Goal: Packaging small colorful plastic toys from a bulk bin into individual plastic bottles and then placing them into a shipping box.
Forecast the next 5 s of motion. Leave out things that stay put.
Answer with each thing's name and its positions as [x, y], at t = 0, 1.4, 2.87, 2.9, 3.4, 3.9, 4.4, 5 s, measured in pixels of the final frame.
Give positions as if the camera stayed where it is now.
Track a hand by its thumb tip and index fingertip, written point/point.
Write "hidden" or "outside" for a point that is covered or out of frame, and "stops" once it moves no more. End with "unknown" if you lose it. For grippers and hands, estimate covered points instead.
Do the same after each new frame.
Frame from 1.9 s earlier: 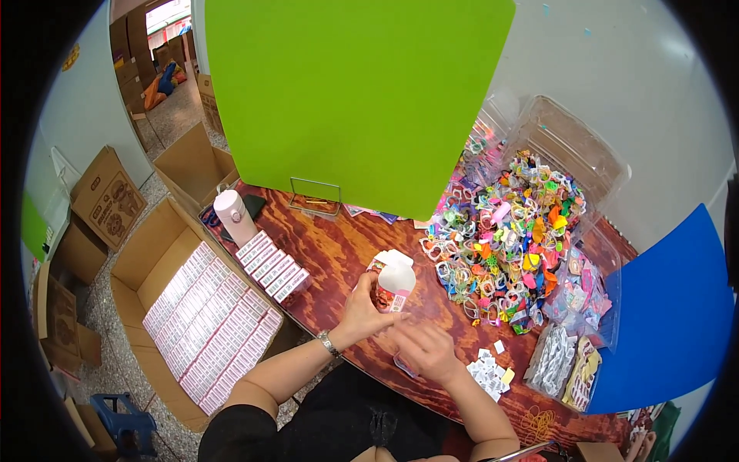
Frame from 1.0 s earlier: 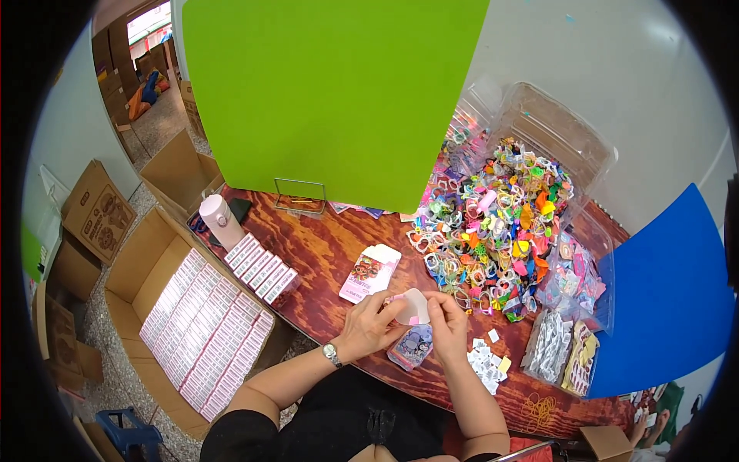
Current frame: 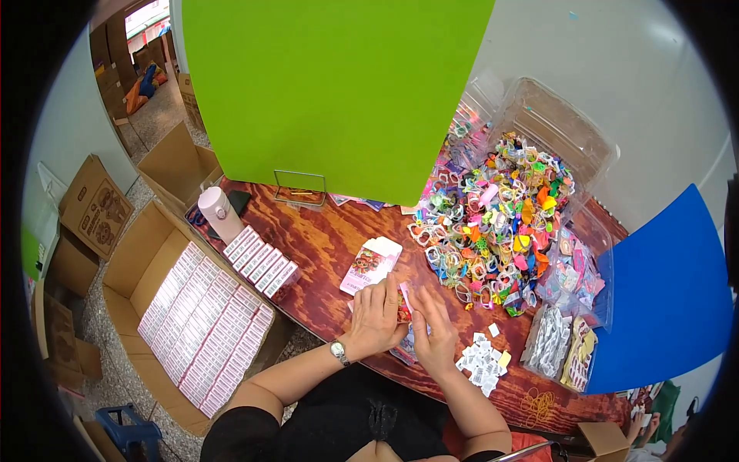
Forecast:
purple cartoon card: [405, 346] [427, 330] hidden hidden hidden hidden hidden hidden
grey beaded bracelet: hidden hidden [462, 293] [462, 293] [457, 297] [456, 304] [449, 314] [449, 314]
small pale trinket: hidden hidden hidden hidden hidden hidden [465, 316] [434, 289]
right hand: [413, 313]/[420, 289] [442, 319]/[445, 318] [472, 300]/[478, 298] [472, 300]/[477, 298] [468, 307]/[469, 305] [464, 313]/[467, 302] [463, 318]/[467, 308] [440, 288]/[444, 280]

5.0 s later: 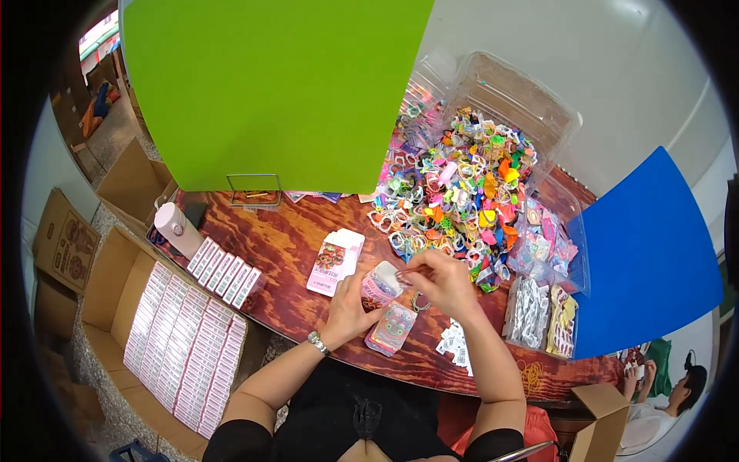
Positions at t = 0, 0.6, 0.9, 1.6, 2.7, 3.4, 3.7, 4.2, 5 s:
pink printed small carton: [380, 286] [379, 291] [370, 281] [385, 293] [388, 293] [398, 300] [391, 295] [387, 301] [381, 308]
small yellow packet: [488, 335] [488, 335] [488, 335] hidden [479, 326] [421, 293] hidden hidden hidden
left hand: [387, 308]/[368, 271] [387, 311]/[372, 266] [379, 307]/[358, 264] [385, 318]/[372, 273] [390, 320]/[374, 273] [397, 320]/[387, 277] [394, 317]/[377, 270] [395, 324]/[377, 286] [390, 326]/[375, 288]
right hand: [410, 275]/[413, 267] [397, 287]/[388, 272] [457, 276]/[460, 264] [482, 335]/[485, 323] [476, 330]/[481, 322] [413, 297]/[419, 285] [405, 301]/[407, 278] [401, 308]/[396, 292] [398, 308]/[396, 294]

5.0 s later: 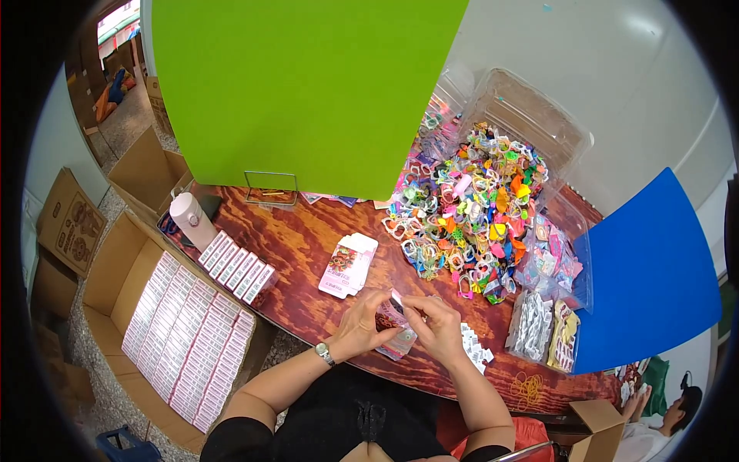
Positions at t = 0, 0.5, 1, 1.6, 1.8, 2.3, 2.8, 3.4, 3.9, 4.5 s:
pink printed small carton: [391, 312] [388, 307] [389, 307] [384, 303] [376, 303] [273, 287] [280, 278] [273, 287] stops
pink printed small carton: [345, 264] [345, 264] [345, 264] [345, 264] [345, 264] [345, 264] [350, 261] [345, 269] [365, 279] [380, 293]
left hand: [398, 331]/[387, 292] [394, 325]/[379, 276] [393, 325]/[371, 273] [385, 323]/[364, 271] [383, 323]/[363, 273] [297, 301]/[296, 273] [286, 288]/[272, 259] [363, 286]/[340, 253] [378, 296]/[346, 256] [377, 315]/[370, 282]
right hand: [408, 313]/[407, 299] [404, 313]/[398, 295] [402, 319]/[410, 286] [387, 315]/[394, 282] [378, 316]/[380, 287] [345, 302]/[343, 261] [357, 289]/[349, 278] [361, 327]/[350, 313] [377, 294]/[381, 281] [399, 283]/[392, 275]

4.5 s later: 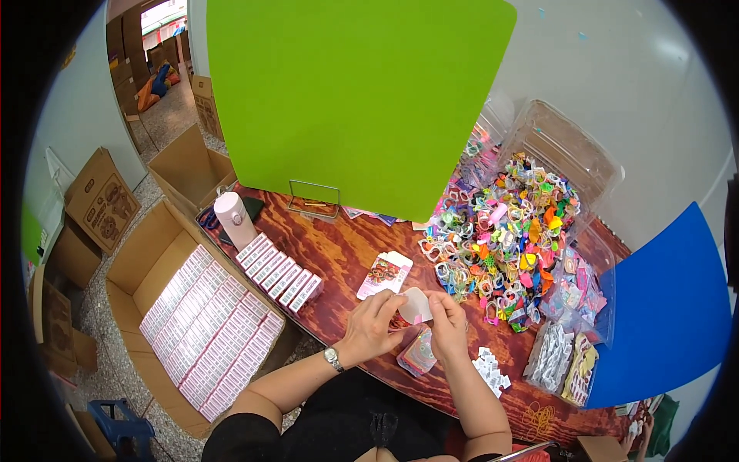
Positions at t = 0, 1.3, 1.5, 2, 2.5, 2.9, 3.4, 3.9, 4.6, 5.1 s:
pink printed small carton: [409, 310] [401, 311] [430, 296] [395, 307] [401, 311] [404, 317] [395, 314] [394, 307] [407, 311] [410, 311]
pastel pink cartoon card: [420, 351] [420, 351] [420, 351] [428, 344] [452, 319] [431, 301] hidden hidden hidden hidden
grey beaded bracelet: [458, 327] [458, 327] [458, 327] [458, 327] [458, 327] [458, 327] [458, 327] [458, 327] [456, 324] [438, 297]
left hand: [403, 330]/[401, 298] [408, 331]/[395, 281] [411, 346]/[383, 277] [409, 333]/[390, 288] [407, 333]/[390, 295] [410, 336]/[395, 303] [400, 332]/[387, 298] [397, 327]/[378, 291] [409, 332]/[392, 295] [410, 332]/[398, 299]
right hand: [428, 301]/[422, 294] [419, 316]/[421, 299] [449, 299]/[448, 287] [431, 344]/[445, 334] [468, 322]/[469, 322] [440, 314]/[443, 309] [416, 321]/[410, 311] [413, 314]/[422, 303] [451, 335]/[456, 330] [439, 307]/[444, 303]

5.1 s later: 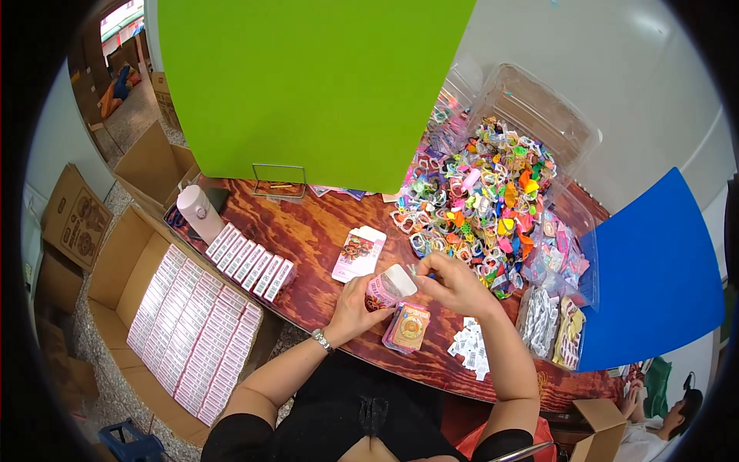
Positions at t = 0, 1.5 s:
left hand: [392, 310]/[376, 276] [402, 320]/[393, 277]
right hand: [419, 282]/[424, 277] [506, 340]/[510, 331]

